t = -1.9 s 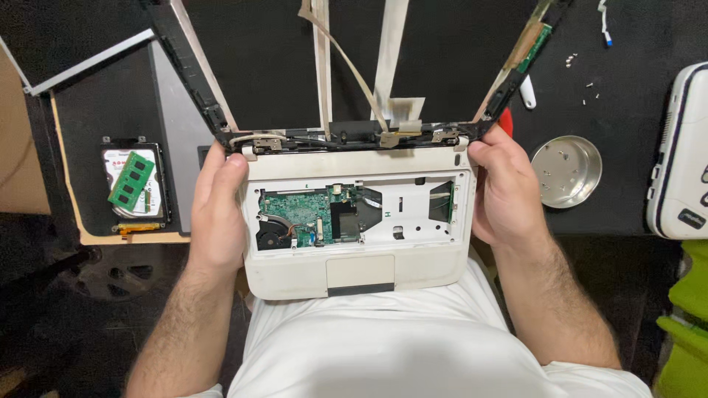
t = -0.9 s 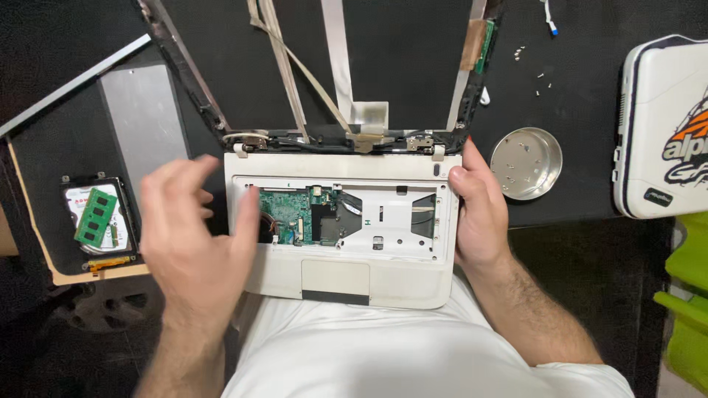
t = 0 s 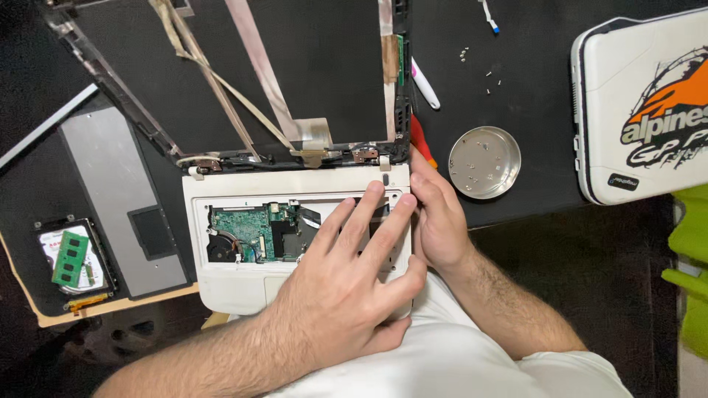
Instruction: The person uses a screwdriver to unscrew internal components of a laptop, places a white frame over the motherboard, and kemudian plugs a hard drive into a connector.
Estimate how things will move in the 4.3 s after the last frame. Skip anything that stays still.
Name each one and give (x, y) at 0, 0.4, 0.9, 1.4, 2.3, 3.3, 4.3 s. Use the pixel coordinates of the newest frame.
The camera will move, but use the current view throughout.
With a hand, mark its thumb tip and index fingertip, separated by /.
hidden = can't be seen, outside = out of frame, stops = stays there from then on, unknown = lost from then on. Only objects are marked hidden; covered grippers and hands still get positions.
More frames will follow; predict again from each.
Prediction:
white opened laptop: (301, 214) (298, 215) (300, 213) (308, 210) (310, 229) (301, 227) (295, 187)
left hand: (401, 307)/(420, 255) (400, 324)/(417, 261) (412, 319)/(415, 237) (283, 311)/(238, 292) (177, 223)/(194, 182) (182, 222)/(184, 184) (191, 225)/(178, 181)
right hand: (411, 173)/(386, 138) (408, 175)/(382, 137) (404, 177)/(385, 142) (401, 170)/(396, 127) (418, 171)/(407, 136) (408, 161)/(399, 125) (393, 202)/(392, 144)

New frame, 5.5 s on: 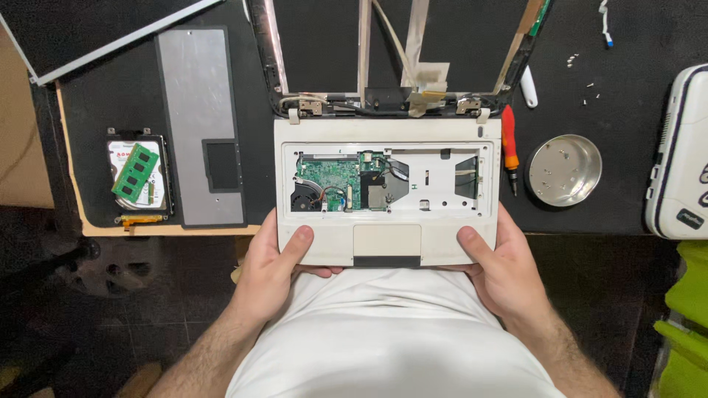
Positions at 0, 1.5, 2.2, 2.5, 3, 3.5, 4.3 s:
white opened laptop: (387, 166) (399, 174) (389, 195) (388, 193) (388, 188) (386, 191) (380, 194)
left hand: (305, 226)/(311, 219) (309, 225)/(308, 192) (272, 201)/(292, 190) (266, 186)/(291, 186) (305, 161)/(294, 133) (301, 153)/(286, 126) (256, 168)/(280, 148)
right hand: (464, 225)/(462, 193) (459, 234)/(473, 188) (494, 187)/(472, 179) (506, 182)/(480, 164) (470, 155)/(476, 136) (463, 154)/(473, 133) (490, 204)/(472, 166)

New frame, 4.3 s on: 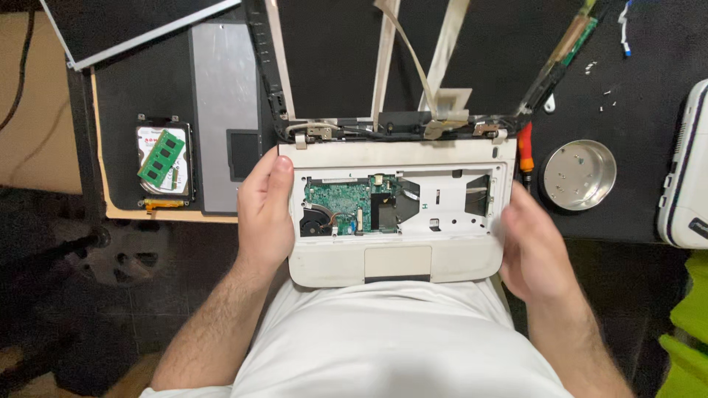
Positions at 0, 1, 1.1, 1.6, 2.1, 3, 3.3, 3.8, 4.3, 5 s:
white opened laptop: (396, 190) (408, 164) (404, 161) (401, 155) (401, 143) stops
green RAM stick with small wireless card: (161, 158) (161, 158) (161, 158) (161, 158) (161, 158) (163, 167) (174, 166) (180, 168) (272, 139) (272, 139)
hard drive in black caddy: (165, 161) (165, 161) (165, 161) (165, 161) (165, 161) (165, 161) (165, 161) (165, 161) (165, 161) (321, 208)
left hand: (280, 157)/(303, 140) (330, 230)/(303, 182) (328, 229)/(297, 181) (337, 254)/(296, 190) (339, 229)/(339, 227) (173, 176)/(146, 166) (181, 178)/(153, 165) (190, 174)/(169, 163) (262, 149)/(230, 132) (347, 237)/(307, 189)
right hand: (505, 204)/(488, 167) (474, 235)/(484, 187) (471, 233)/(479, 187) (459, 262)/(512, 178) (458, 236)/(458, 222) (426, 232)/(431, 238) (428, 230)/(432, 238) (431, 228)/(432, 237) (434, 228)/(433, 237) (424, 243)/(427, 215)

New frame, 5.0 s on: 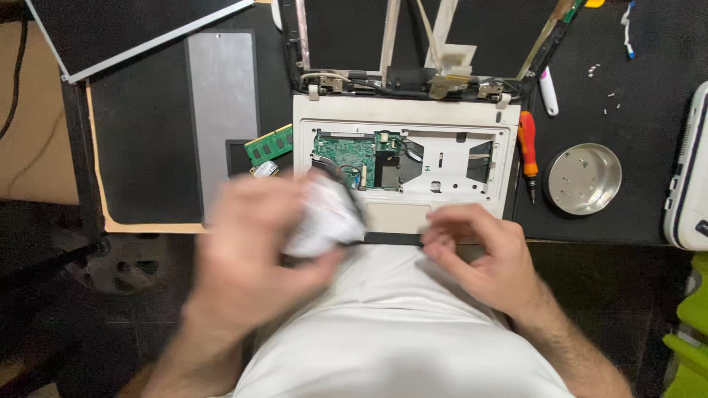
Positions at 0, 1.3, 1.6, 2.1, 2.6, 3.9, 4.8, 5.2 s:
hard drive in black caddy: (321, 216) (439, 219) (431, 218) (466, 182) (458, 159) (452, 155) stops
left hand: (348, 245)/(306, 197) (439, 364)/(486, 355) (498, 341)/(494, 327) (440, 197)/(422, 208) (383, 145)/(381, 167) (398, 153)/(386, 165) (401, 162)/(395, 165) (458, 227)/(446, 182)
right hand: (427, 249)/(430, 220) (430, 245)/(439, 216) (421, 246)/(427, 214) (453, 206)/(456, 178) (447, 184)/(454, 162) (441, 183)/(441, 164) (480, 179)/(490, 170) (482, 164)/(501, 169)

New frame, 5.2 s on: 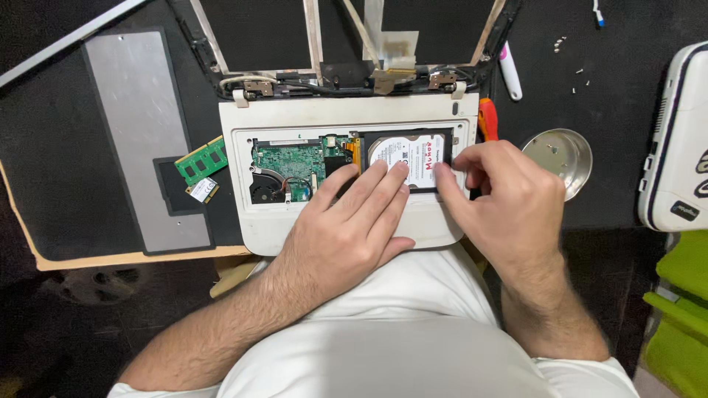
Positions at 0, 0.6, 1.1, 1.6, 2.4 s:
red and orange screwdriver: (488, 124) (488, 124) (517, 145) (404, 129) (408, 116)
left hand: (420, 237)/(403, 189) (357, 198)/(339, 193) (323, 144)/(329, 153) (334, 143)/(322, 157) (333, 138)/(325, 149)
right hand: (443, 163)/(462, 167) (494, 158)/(499, 123) (502, 150)/(505, 125) (394, 129)/(412, 116) (400, 111)/(414, 94)

